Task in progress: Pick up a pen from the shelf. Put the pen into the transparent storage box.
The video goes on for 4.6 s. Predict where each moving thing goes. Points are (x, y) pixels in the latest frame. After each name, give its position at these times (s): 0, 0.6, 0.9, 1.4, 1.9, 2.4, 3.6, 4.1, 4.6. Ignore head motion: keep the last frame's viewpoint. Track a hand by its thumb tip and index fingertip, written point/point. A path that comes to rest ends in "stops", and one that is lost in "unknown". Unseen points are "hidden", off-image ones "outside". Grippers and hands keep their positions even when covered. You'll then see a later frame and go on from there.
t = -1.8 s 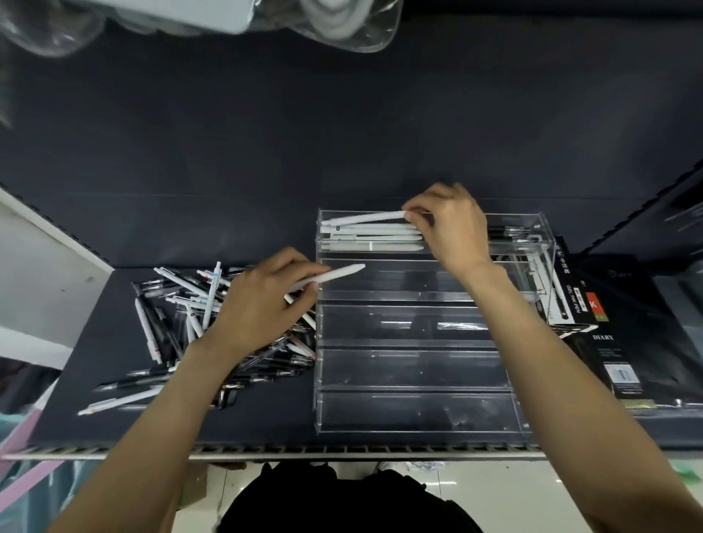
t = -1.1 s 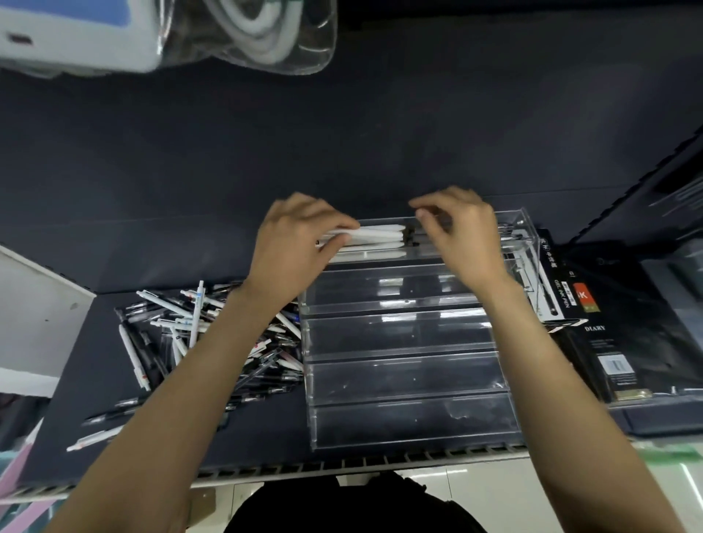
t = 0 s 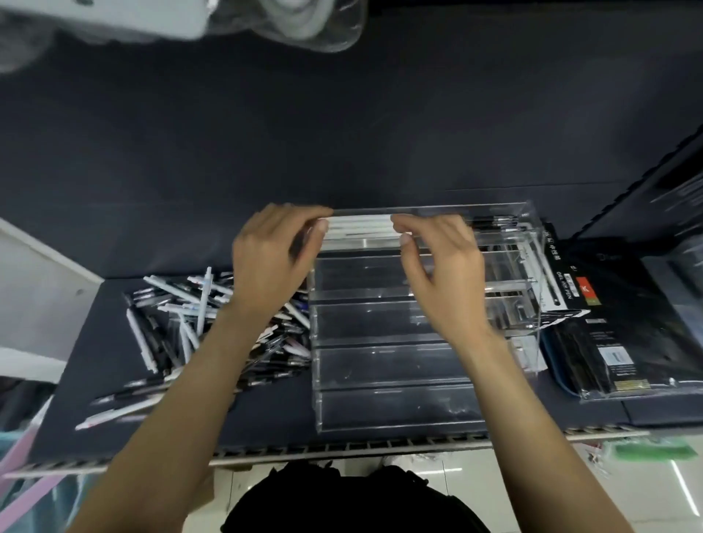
white pen with orange label: (119, 413) (119, 413) (89, 424) (57, 423) (21, 421) (34, 441) (251, 388) (305, 321) (279, 341)
clear black gel pen: hidden hidden hidden (154, 399) (79, 385) (102, 372) (271, 325) (231, 322) (270, 308)
clear black gel pen: hidden hidden hidden hidden (106, 377) (122, 357) (281, 320) (239, 321) (282, 301)
left hand: (317, 217)/(318, 211) (137, 430)/(143, 377) (145, 411)/(148, 378) (142, 412)/(145, 391) (70, 402)/(68, 416) (105, 399)/(128, 399) (272, 359)/(291, 352) (246, 339)/(269, 318) (284, 339)/(305, 332)
right hand: (411, 233)/(398, 216) (255, 405)/(245, 376) (226, 407)/(206, 374) (192, 414)/(180, 396) (204, 408)/(189, 395) (153, 367)/(152, 336) (280, 338)/(287, 335) (302, 340)/(314, 332) (297, 364)/(295, 354)

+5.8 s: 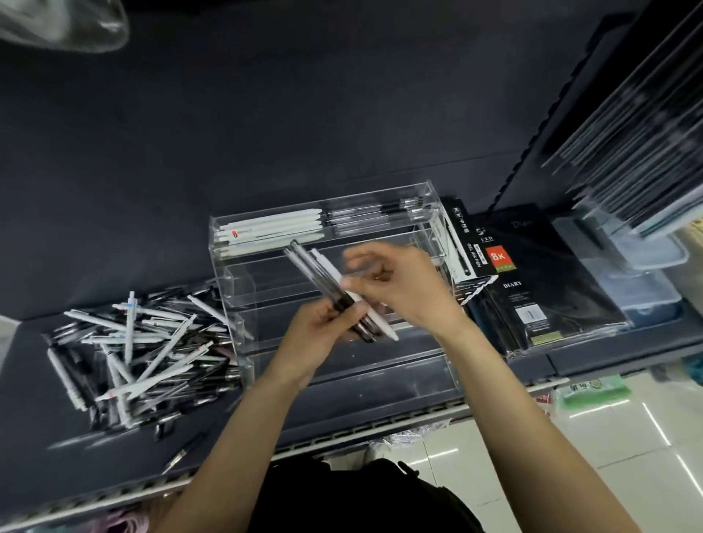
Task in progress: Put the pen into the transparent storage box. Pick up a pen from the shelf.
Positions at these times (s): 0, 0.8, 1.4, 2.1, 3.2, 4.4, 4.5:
white pen with orange label: (354, 295) (269, 231) (268, 227) (268, 227) (268, 227) hidden hidden
clear black gel pen: (321, 286) (211, 312) (238, 265) (306, 270) (375, 208) hidden hidden
clear black gel pen: (330, 284) (218, 304) (250, 261) (377, 206) (376, 213) hidden hidden
left hand: (366, 304)/(375, 301) (224, 297)/(234, 281) (285, 259)/(292, 242) (332, 270)/(303, 253) (334, 240)/(330, 220) (121, 393)/(128, 381) (91, 443)/(95, 426)
right hand: (340, 284)/(342, 258) (306, 222)/(308, 217) (296, 269)/(294, 262) (410, 196)/(408, 191) (403, 202)/(403, 193) (216, 382)/(200, 378) (196, 420)/(175, 418)

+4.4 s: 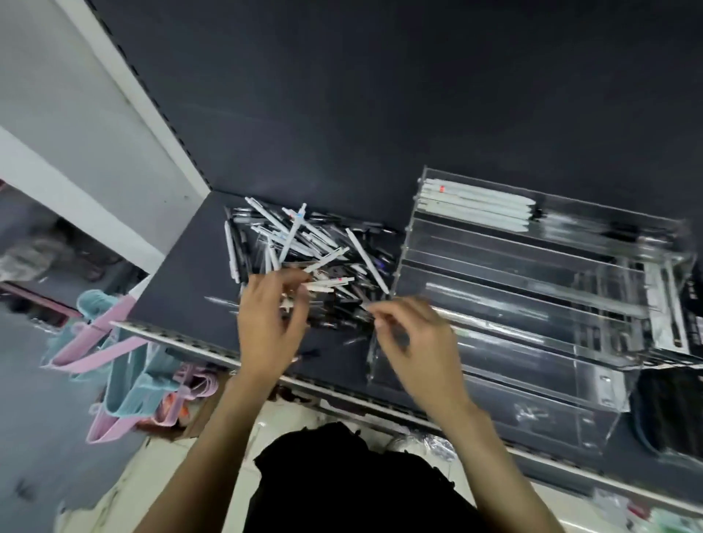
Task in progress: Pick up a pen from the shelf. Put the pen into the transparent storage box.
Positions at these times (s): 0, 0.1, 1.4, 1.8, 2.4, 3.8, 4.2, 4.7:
bunch of black gel pens: hidden hidden (257, 324) (260, 317) (303, 288) (318, 296) (325, 306) (357, 332)
clear black gel pen: (311, 354) (311, 354) (291, 342) (308, 324) (318, 286) (335, 296) (345, 301) (385, 326)
left hand: (300, 287)/(305, 279) (246, 311)/(253, 300) (230, 338)/(233, 321) (234, 337)/(240, 325) (307, 293)/(317, 279) (323, 306)/(337, 290) (326, 314)/(342, 303) (354, 337)/(381, 334)
right hand: (379, 319)/(367, 308) (332, 339)/(318, 328) (309, 336)/(314, 319) (313, 333)/(319, 321) (307, 299)/(313, 291) (332, 293)/(339, 283) (346, 278)/(372, 257) (390, 288)/(396, 267)

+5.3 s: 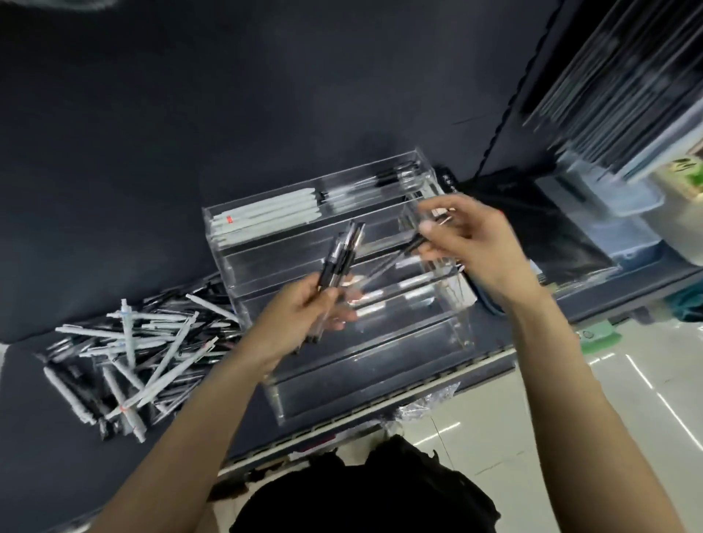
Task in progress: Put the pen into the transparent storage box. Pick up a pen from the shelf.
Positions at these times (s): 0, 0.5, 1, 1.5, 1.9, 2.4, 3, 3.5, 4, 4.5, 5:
bunch of black gel pens: (333, 277) (313, 247) (344, 242) (327, 242) (326, 240) (359, 241) (324, 224) (335, 183) (384, 165) (376, 172) (376, 172)
clear black gel pen: (404, 252) (373, 179) (370, 177) (381, 167) (381, 167) (381, 167) hidden hidden hidden hidden hidden
clear black gel pen: hidden hidden hidden (431, 142) (387, 176) (384, 171) hidden hidden hidden hidden hidden
clear black gel pen: hidden hidden hidden hidden hidden (372, 230) (370, 186) (374, 181) (382, 182) (382, 182) hidden
left hand: (336, 290)/(353, 277) (323, 246)/(335, 227) (357, 238)/(362, 228) (340, 240)/(345, 223) (337, 241)/(342, 221) (368, 244)/(376, 225) (330, 232)/(323, 227) (336, 193)/(332, 183) (382, 162)/(380, 150) (251, 279)/(262, 283) (106, 433)/(91, 412)
right hand: (419, 228)/(417, 207) (398, 165)/(391, 161) (395, 165)/(392, 161) (444, 137)/(445, 123) (415, 167)/(414, 166) (395, 195)/(390, 189) (413, 164)/(407, 161) (410, 161)/(403, 164) (434, 163)/(425, 161) (374, 240)/(357, 233) (223, 405)/(197, 385)

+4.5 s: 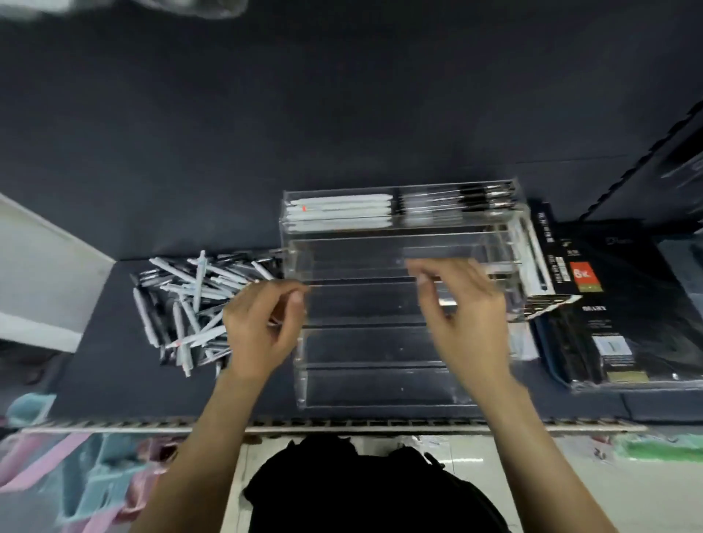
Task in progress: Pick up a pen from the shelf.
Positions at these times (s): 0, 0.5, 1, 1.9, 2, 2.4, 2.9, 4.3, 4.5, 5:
bunch of white and black pens: hidden (206, 333) (190, 340) (179, 327) (177, 327) (181, 345) (157, 340) (175, 324) (178, 323) (158, 328)
white pen: hidden (181, 341) (181, 341) (169, 340) (170, 342) (151, 350) hidden hidden hidden hidden
left hand: (293, 281)/(304, 285) (154, 362)/(147, 341) (188, 360)/(172, 319) (161, 340)/(151, 334) (168, 343)/(155, 337) (146, 353)/(151, 355) (167, 354)/(183, 341) (213, 337)/(223, 316) (217, 340)/(228, 320) (196, 335)/(204, 330)
right hand: (424, 276)/(409, 263) (246, 375)/(231, 349) (242, 364)/(227, 336) (203, 332)/(219, 315) (198, 336)/(214, 326) (197, 339)/(191, 342) (179, 342)/(173, 328) (215, 347)/(221, 351) (218, 354)/(219, 355) (212, 371)/(204, 368)

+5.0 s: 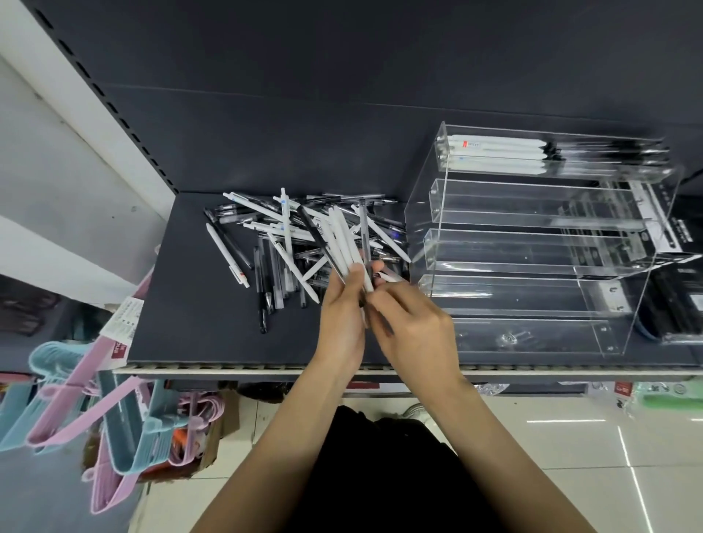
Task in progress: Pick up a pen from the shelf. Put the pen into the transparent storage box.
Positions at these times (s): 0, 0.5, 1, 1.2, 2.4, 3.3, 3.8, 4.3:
bunch of white and black pens: (345, 251) (357, 274) (340, 258) (350, 249) (447, 295) (506, 211) (449, 203) (462, 207)
clear black gel pen: hidden (375, 286) (385, 210) (365, 226) hidden hidden hidden hidden
white pen: hidden hidden hidden hidden hidden (640, 193) (497, 211) (500, 216)
left hand: (360, 265)/(376, 260) (362, 290)/(372, 275) (356, 272)/(363, 261) (364, 264)/(382, 264) (440, 313)/(463, 306) (501, 238)/(509, 233) (451, 223)/(469, 225) (458, 229)/(466, 223)
right hand: (377, 304)/(372, 299) (370, 233)/(386, 254) (397, 272)/(410, 264) (367, 284)/(375, 272) (469, 255)/(466, 255) (676, 199)/(678, 193) (532, 203)/(516, 206) (523, 191)/(506, 186)

